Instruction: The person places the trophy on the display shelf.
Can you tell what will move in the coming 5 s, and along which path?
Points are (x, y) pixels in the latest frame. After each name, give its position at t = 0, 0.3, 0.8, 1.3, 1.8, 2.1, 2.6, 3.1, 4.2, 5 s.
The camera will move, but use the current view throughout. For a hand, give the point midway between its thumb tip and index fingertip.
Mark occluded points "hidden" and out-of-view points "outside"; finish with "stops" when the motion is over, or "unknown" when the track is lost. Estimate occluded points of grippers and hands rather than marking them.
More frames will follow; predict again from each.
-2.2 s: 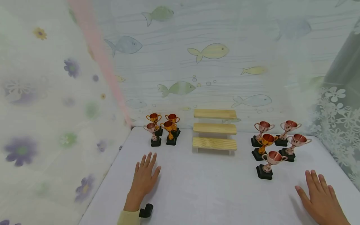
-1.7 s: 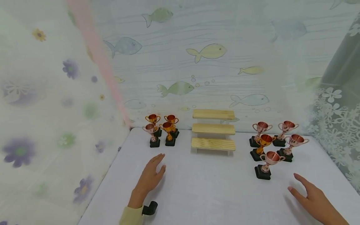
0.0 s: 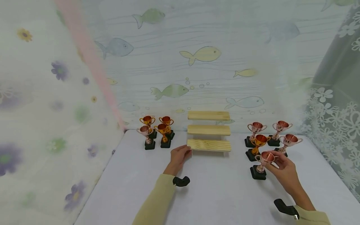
rose-gold trophy with black base: (262, 166) (261, 165) (258, 166) (242, 159) (226, 142) (219, 128) (210, 111) (200, 105) (195, 103) (195, 103)
right hand: (263, 156) (262, 156) (258, 155) (244, 149) (228, 133) (221, 120) (210, 103) (199, 96) (197, 96) (233, 117)

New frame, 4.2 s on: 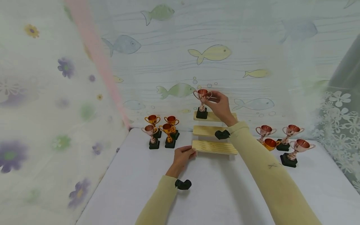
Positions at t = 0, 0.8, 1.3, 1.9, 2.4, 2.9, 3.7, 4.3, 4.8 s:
gold trophy with black base: (269, 146) (269, 146) (269, 146) (269, 146) (269, 157) (260, 149) (234, 109) (222, 103) (219, 103)
right hand: (204, 97) (242, 119) (260, 134) (270, 142) (266, 145) (260, 137) (235, 99) (223, 93) (220, 93)

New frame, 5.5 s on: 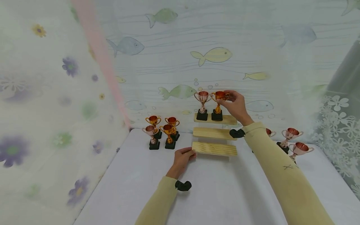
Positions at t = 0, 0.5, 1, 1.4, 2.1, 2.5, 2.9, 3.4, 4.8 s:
rose-gold trophy with black base: (296, 153) (296, 153) (296, 153) (296, 153) (296, 153) (297, 157) (295, 157) (291, 156) (245, 108)
right hand: (219, 96) (240, 102) (264, 129) (276, 149) (310, 149) (300, 151) (296, 152) (293, 149) (246, 102)

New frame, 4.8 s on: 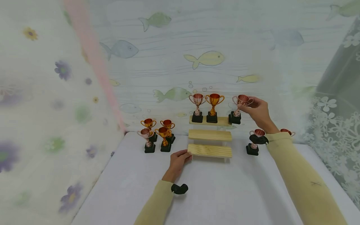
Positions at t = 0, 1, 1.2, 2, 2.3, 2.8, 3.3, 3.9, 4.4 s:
rose-gold trophy with black base: (238, 109) (228, 110) stops
rose-gold trophy with black base: (285, 133) (285, 133) (285, 133) (285, 133) (285, 133) (285, 133) (281, 143) (279, 145) (273, 150)
right hand: (239, 103) (227, 104) (227, 104) (266, 107) (284, 126) (290, 136) (282, 135) (280, 138) (276, 140)

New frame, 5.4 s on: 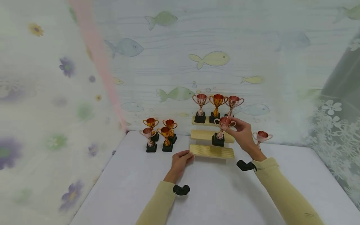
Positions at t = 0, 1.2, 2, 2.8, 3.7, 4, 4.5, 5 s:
rose-gold trophy with black base: (221, 132) (200, 123) stops
rose-gold trophy with black base: (259, 141) (259, 141) (259, 141) (259, 141) (259, 144) (258, 145) (253, 134) (231, 128)
right hand: (224, 123) (201, 113) (208, 119) (269, 124) (259, 136) (257, 136) (252, 127) (230, 120)

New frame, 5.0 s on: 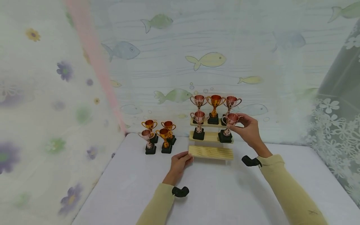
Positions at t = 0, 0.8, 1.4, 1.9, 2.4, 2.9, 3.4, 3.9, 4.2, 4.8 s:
rose-gold trophy with black base: (228, 128) (217, 126) stops
left hand: (189, 153) (188, 153) (188, 153) (188, 153) (188, 153) (189, 153) (189, 153) (189, 153) (189, 153) (163, 153)
right hand: (228, 121) (216, 118) (214, 118) (213, 119) (221, 119) (241, 137) (231, 155) stops

